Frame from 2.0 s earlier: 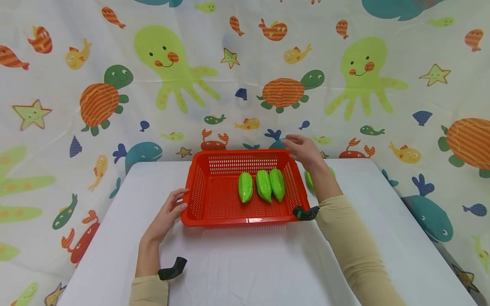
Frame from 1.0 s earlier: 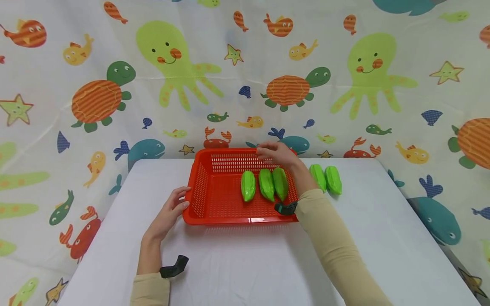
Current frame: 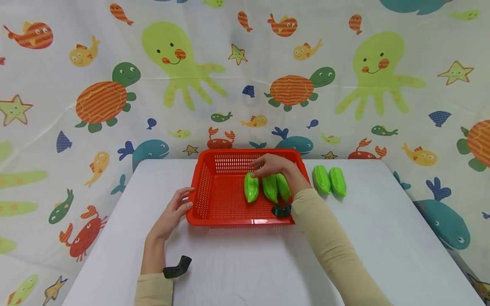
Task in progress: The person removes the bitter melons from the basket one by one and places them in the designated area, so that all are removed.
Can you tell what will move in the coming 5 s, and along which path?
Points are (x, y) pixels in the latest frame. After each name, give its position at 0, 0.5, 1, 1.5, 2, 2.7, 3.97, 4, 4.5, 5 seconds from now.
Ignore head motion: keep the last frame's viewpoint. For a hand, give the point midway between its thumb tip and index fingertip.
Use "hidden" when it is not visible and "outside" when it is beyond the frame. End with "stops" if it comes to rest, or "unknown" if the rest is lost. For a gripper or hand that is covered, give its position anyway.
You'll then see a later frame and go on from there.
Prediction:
green bitter melon: (251, 187) (251, 187) (252, 186) (249, 184) (249, 184) (247, 183) (247, 176) (247, 175) (254, 160) (272, 151)
right hand: (246, 172) (244, 178) (240, 182) (236, 181) (236, 181) (236, 181) (236, 173) (236, 173) (244, 155) (265, 144)

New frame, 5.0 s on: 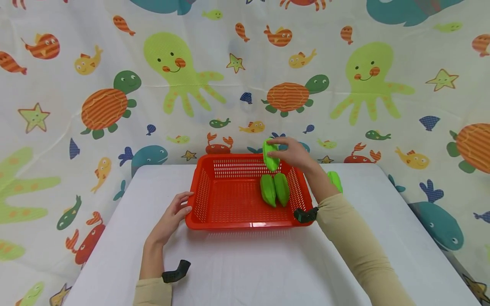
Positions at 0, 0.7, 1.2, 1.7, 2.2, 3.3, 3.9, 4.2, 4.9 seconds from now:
green bitter melon: (270, 156) (310, 156) (331, 170) (353, 176) (354, 186) hidden hidden (351, 187) (351, 187)
right hand: (263, 149) (304, 151) (329, 164) (350, 172) (351, 181) unknown

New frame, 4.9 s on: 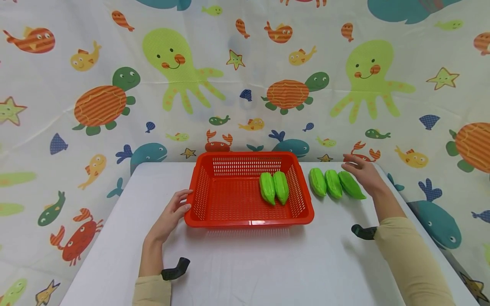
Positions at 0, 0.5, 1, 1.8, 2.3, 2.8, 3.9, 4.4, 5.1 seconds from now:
right hand: (340, 160) (325, 149) (307, 141) (278, 139) (266, 145) (261, 151) (260, 173) (260, 179) (254, 181)

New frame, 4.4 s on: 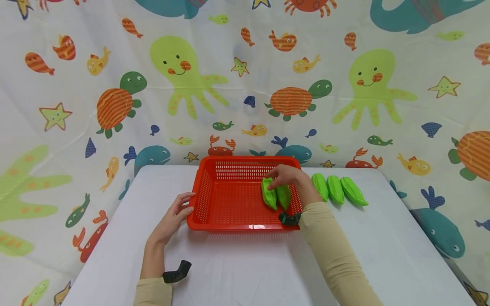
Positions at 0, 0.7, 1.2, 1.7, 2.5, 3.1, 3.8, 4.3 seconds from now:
green bitter melon: (269, 193) (265, 192) (265, 191) (265, 191) (263, 182) (263, 180) (269, 177) (284, 176)
right hand: (262, 184) (256, 186) (254, 186) (254, 189) (252, 182) (252, 179) (259, 175) (276, 174)

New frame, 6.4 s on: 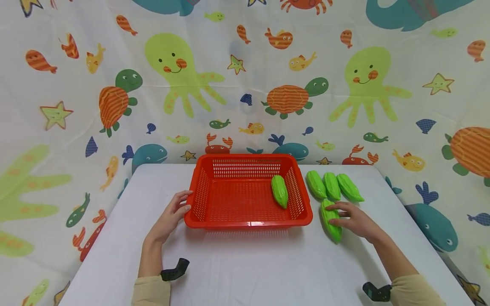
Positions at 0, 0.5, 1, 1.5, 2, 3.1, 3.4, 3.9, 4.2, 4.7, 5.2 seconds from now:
green bitter melon: (331, 221) (319, 204) stops
right hand: (324, 216) (321, 211) (321, 211) (322, 211) (323, 207) (315, 171) (309, 160) (283, 152) (270, 150) (262, 148) (262, 160)

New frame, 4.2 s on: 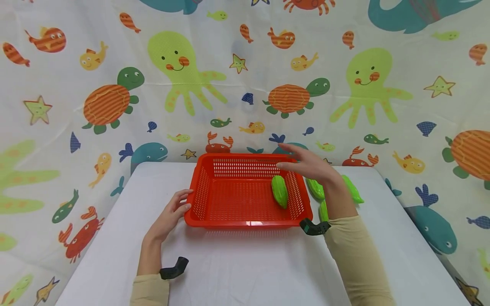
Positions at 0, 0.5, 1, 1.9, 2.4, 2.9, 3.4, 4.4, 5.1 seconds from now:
green bitter melon: (279, 191) (279, 191) (279, 191) (279, 191) (282, 194) (277, 192) (278, 192) (276, 190) (275, 178)
right hand: (274, 155) (265, 152) (264, 164) (268, 178) (269, 187) (266, 187) (265, 188) (264, 186) (266, 173)

